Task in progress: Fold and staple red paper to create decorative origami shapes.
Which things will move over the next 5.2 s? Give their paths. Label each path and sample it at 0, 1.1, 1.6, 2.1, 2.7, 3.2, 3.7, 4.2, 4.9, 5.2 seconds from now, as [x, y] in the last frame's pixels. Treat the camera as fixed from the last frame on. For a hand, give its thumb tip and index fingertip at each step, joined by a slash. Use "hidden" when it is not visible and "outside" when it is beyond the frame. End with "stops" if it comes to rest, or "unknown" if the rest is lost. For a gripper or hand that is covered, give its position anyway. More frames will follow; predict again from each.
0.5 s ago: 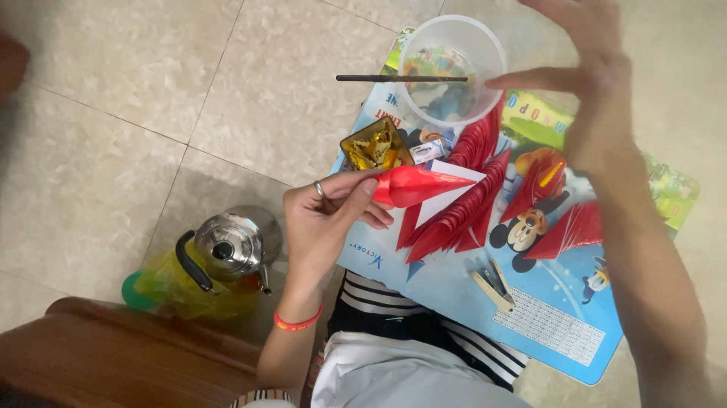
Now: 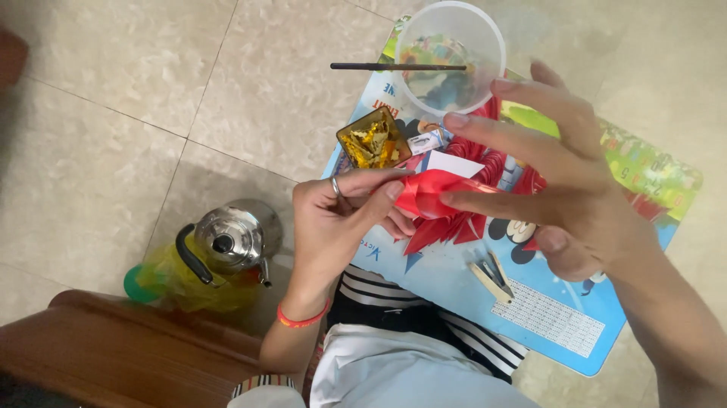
red folded paper cone: [437, 193] [435, 203] [355, 197] [338, 198] [363, 161] [449, 174] [457, 180] [470, 187] [481, 202] [485, 204]
gold foil leaf cutout: hidden hidden hidden hidden [418, 134] [469, 186] [487, 196] [463, 197] [492, 202] [494, 202]
left hand: [394, 186]/[407, 171] [389, 196]/[403, 185] [307, 198]/[317, 188] [295, 204]/[305, 193] [334, 194]/[337, 173] [427, 213]/[429, 191] [443, 219]/[441, 196] [453, 227]/[451, 202] [462, 229]/[462, 204] [462, 228]/[464, 204]
right hand: [549, 227]/[450, 205] [563, 245]/[478, 210] [478, 134]/[468, 95] [397, 142]/[364, 102] [436, 143]/[440, 84] [477, 196]/[491, 166] [495, 214]/[512, 179] [476, 204]/[497, 172] [504, 202]/[530, 92] [494, 200]/[501, 102]

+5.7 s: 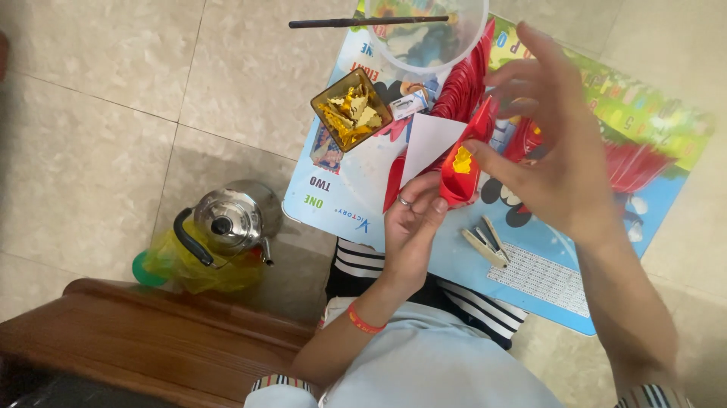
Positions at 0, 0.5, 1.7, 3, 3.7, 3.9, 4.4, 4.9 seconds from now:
left hand: [444, 200]/[447, 174] [442, 202]/[449, 174] [461, 172]/[464, 155] [458, 170]/[459, 156] [460, 171]/[460, 156] [462, 172]/[460, 155] [462, 170]/[462, 154] [468, 174]/[465, 156]
right hand: [467, 147]/[525, 30] [474, 148]/[506, 61] [480, 155]/[497, 79] [478, 155]/[482, 92] [485, 151]/[486, 94] [491, 146]/[493, 94] [487, 155]/[491, 96] [481, 156]/[487, 100]

